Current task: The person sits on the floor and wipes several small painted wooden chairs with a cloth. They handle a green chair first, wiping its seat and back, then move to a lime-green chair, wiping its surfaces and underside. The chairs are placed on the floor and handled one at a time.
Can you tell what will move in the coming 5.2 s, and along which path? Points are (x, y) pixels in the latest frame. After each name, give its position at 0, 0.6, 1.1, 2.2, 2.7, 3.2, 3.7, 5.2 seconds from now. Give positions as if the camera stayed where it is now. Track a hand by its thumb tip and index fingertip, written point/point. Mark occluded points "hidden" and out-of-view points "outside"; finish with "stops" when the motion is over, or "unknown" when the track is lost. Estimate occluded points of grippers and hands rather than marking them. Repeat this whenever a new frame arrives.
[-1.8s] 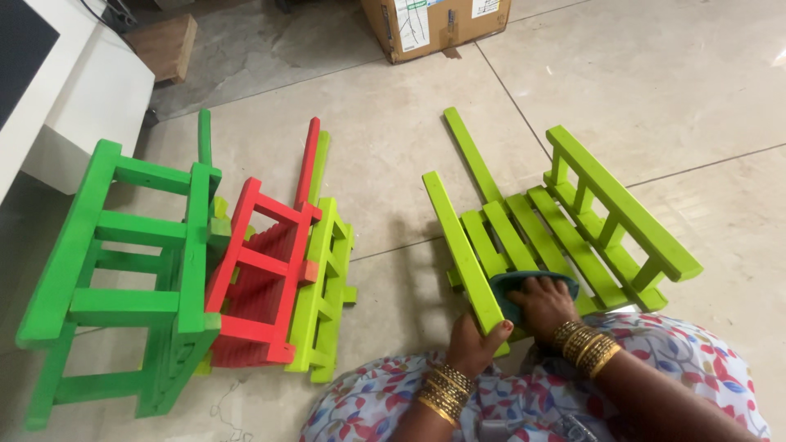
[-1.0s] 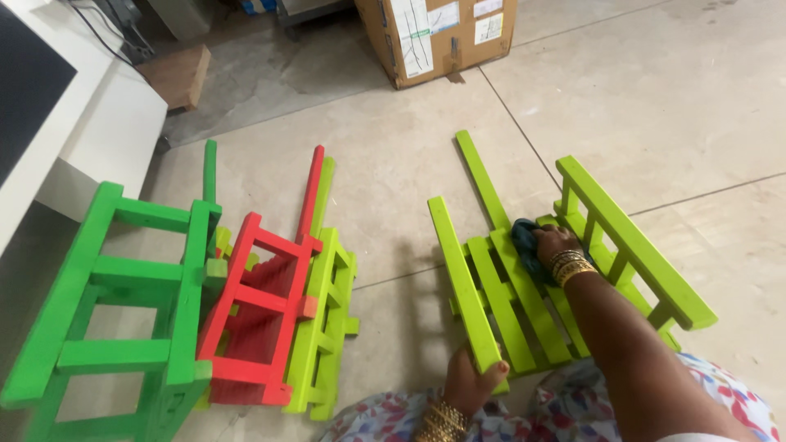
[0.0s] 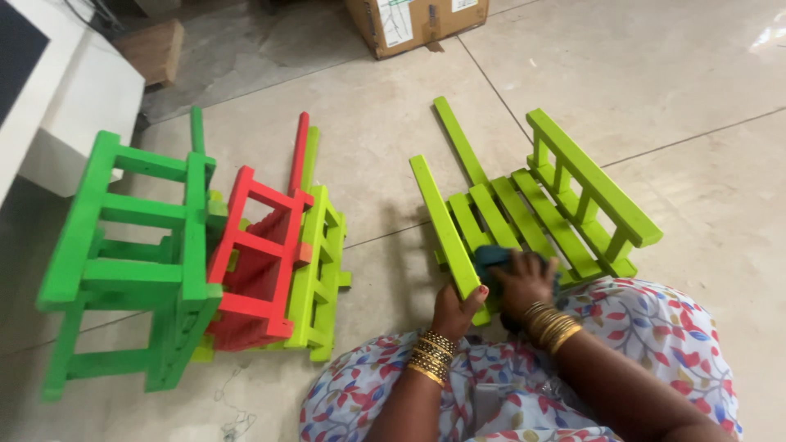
lime-green slatted wooden cart-like chair: (518, 228) (519, 224) (511, 212) (512, 222) (510, 216) (515, 215) (513, 215) (518, 223)
dark teal cloth: (504, 273) (457, 264) (399, 163) (474, 231) (455, 213) (477, 252) (520, 208) (601, 198)
left hand: (485, 288)/(478, 285) (488, 285)/(479, 265) (485, 280)/(478, 266) (489, 285)/(484, 278) (481, 278)/(474, 274) (486, 286)/(479, 279) (485, 282)/(481, 273) (480, 281)/(475, 273)
right hand: (495, 302)/(488, 267) (467, 274)/(451, 243) (404, 174)/(395, 158) (473, 257)/(473, 228) (449, 234)/(451, 206) (487, 277)/(477, 251) (521, 222)/(523, 198) (634, 209)/(624, 168)

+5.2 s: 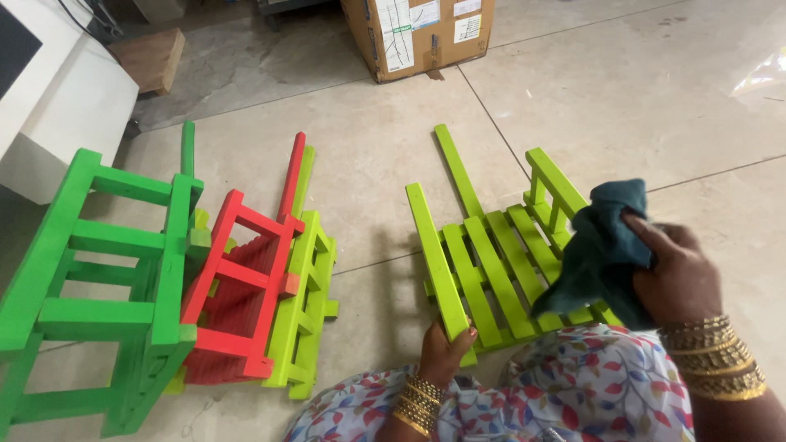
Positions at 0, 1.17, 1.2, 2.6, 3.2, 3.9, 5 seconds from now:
lime-green slatted wooden cart-like chair: (513, 270) (515, 266) (514, 266) (467, 272) (476, 269) (477, 280) (481, 275)
dark teal cloth: (602, 252) (558, 195) (564, 201) (547, 298) (523, 320) (521, 340) (527, 345)
left hand: (472, 330)/(467, 320) (481, 333)/(477, 323) (481, 333)/(477, 323) (467, 338)/(433, 302) (485, 340)/(468, 326) (479, 347)/(459, 328) (462, 338)/(445, 328)
right hand: (636, 266)/(626, 223) (562, 196)/(560, 179) (568, 202)/(566, 186) (573, 302)/(575, 287) (524, 333)/(525, 309) (521, 351)/(522, 341) (536, 334)/(527, 313)

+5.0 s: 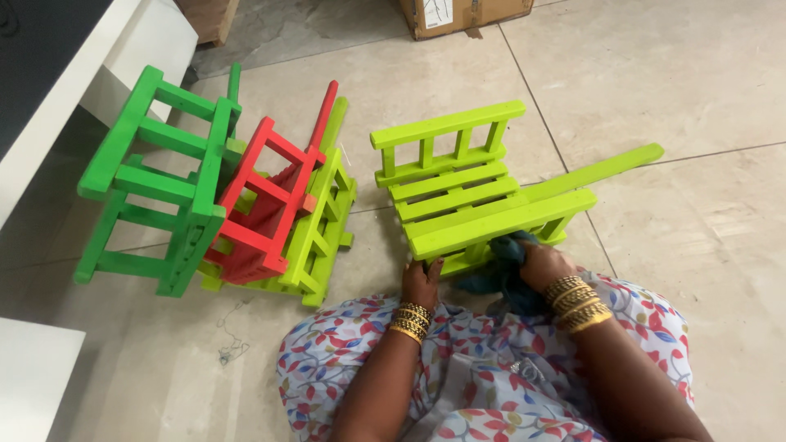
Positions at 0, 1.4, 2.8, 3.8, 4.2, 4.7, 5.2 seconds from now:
lime-green slatted wooden cart-like chair: (469, 201) (466, 202) (471, 204) (478, 215) (491, 218) (510, 223) (520, 172)
dark teal cloth: (506, 270) (535, 270) (637, 237) (554, 233) (549, 240) (577, 232) (673, 205)
left hand: (445, 254)/(433, 248) (452, 261)/(438, 254) (459, 285)/(449, 258) (484, 312)/(476, 275) (462, 300)/(462, 280) (464, 308)/(470, 285) (509, 239)/(470, 209)
right hand: (515, 260)/(511, 244) (544, 260)/(549, 259) (661, 222)/(668, 218) (532, 218)/(557, 207) (535, 224)/(558, 219) (559, 221)/(579, 212) (688, 201)/(707, 198)

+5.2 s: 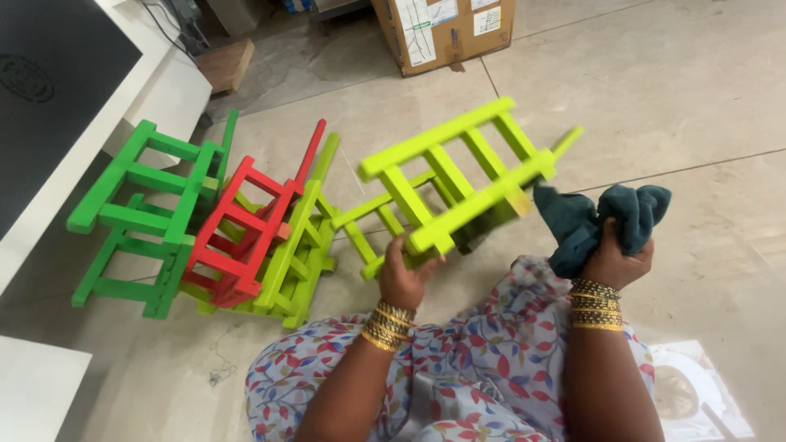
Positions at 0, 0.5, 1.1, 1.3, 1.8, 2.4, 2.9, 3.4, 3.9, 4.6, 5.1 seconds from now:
lime-green slatted wooden cart-like chair: (448, 196) (400, 201) (386, 208) (394, 210) (403, 196) (404, 192) (413, 189) (412, 205) (408, 202) stops
dark teal cloth: (599, 221) (579, 226) (552, 236) (553, 235) (549, 236) (545, 235) (550, 236) (551, 233) (461, 230) (472, 283) (466, 245)
left hand: (442, 259)/(406, 232) (398, 233)/(359, 227) (390, 244)/(376, 234) (383, 259)/(372, 243) (377, 230)/(366, 211) (375, 227)/(372, 217) (375, 220)/(373, 210) (367, 236)/(360, 221) (365, 237)/(352, 216) stops
right hand: (612, 217)/(629, 214) (595, 215)/(611, 209) (564, 222)/(578, 215) (565, 220)/(581, 215) (561, 221)/(576, 214) (558, 221)/(573, 215) (563, 222)/(578, 216) (560, 222)/(574, 216) (457, 254)/(457, 235) (473, 292)/(477, 289) (470, 259)/(464, 241)

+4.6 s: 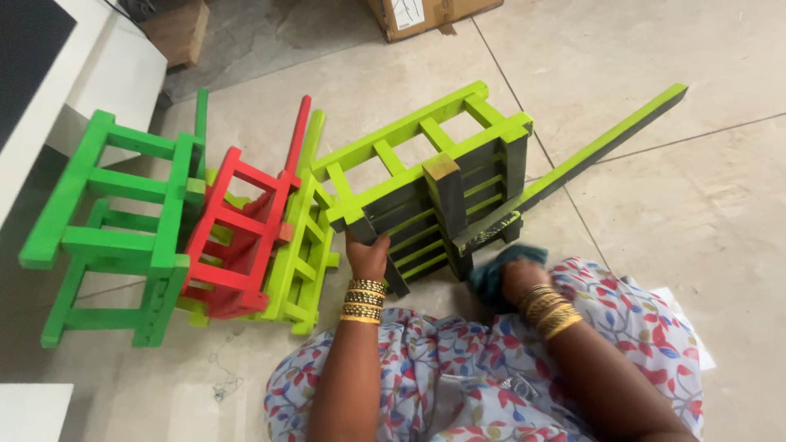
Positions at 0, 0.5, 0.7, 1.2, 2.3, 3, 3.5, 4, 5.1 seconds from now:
dark teal cloth: (501, 273) (501, 237) (574, 194) (561, 154) (653, 86) (565, 163) (460, 289) (404, 210) (424, 184)
left hand: (387, 231)/(366, 209) (387, 230)/(366, 209) (387, 230)/(363, 207) (386, 232)/(365, 211) (382, 243)/(361, 223) (387, 233)/(365, 210) (386, 233)/(366, 208) (379, 229)/(367, 212) (362, 229)/(363, 213)
right hand: (504, 282)/(506, 278) (506, 251)/(499, 233) (590, 189)/(593, 176) (563, 162)/(574, 133) (644, 82)/(669, 74) (562, 161)/(569, 151) (463, 302)/(454, 291) (435, 234)/(422, 207) (433, 223)/(429, 190)

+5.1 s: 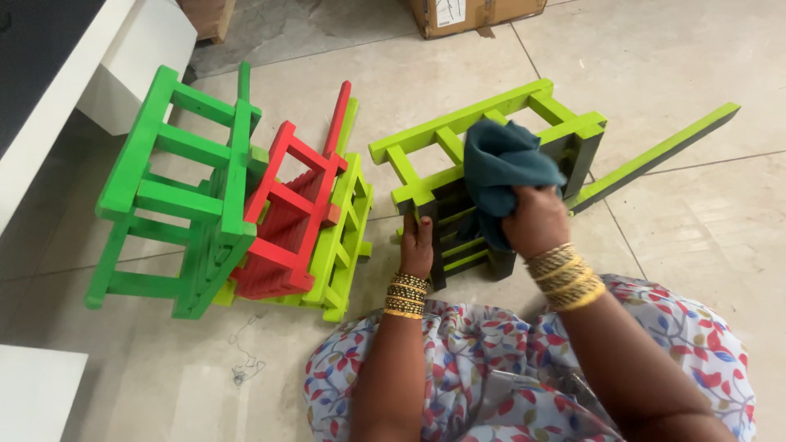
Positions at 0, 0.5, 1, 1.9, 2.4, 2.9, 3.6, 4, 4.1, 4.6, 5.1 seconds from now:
lime-green slatted wooden cart-like chair: (491, 184) (492, 187) (492, 192) (490, 186) (494, 185) (495, 186) (500, 186) (506, 183) stops
dark teal cloth: (504, 172) (487, 232) (591, 238) (586, 166) (573, 196) (567, 206) (566, 215) (521, 296) (508, 267) (464, 243) (460, 227)
left hand: (427, 215)/(423, 200) (426, 217)/(422, 196) (431, 223)/(426, 208) (432, 222)/(425, 211) (435, 222)/(428, 211) (436, 222)/(429, 212) (438, 221)/(430, 206) (441, 238)/(426, 213) (441, 238)/(426, 211) (435, 237)/(424, 212) (429, 231)/(429, 218)
right hand: (508, 213)/(509, 179) (485, 257)/(487, 248) (592, 237)/(600, 229) (597, 198)/(586, 166) (569, 214)/(565, 189) (558, 210)/(557, 179) (560, 252)/(550, 236) (550, 310)/(528, 291) (529, 286)/(513, 265) (451, 260)/(448, 237) (465, 240)/(458, 216)

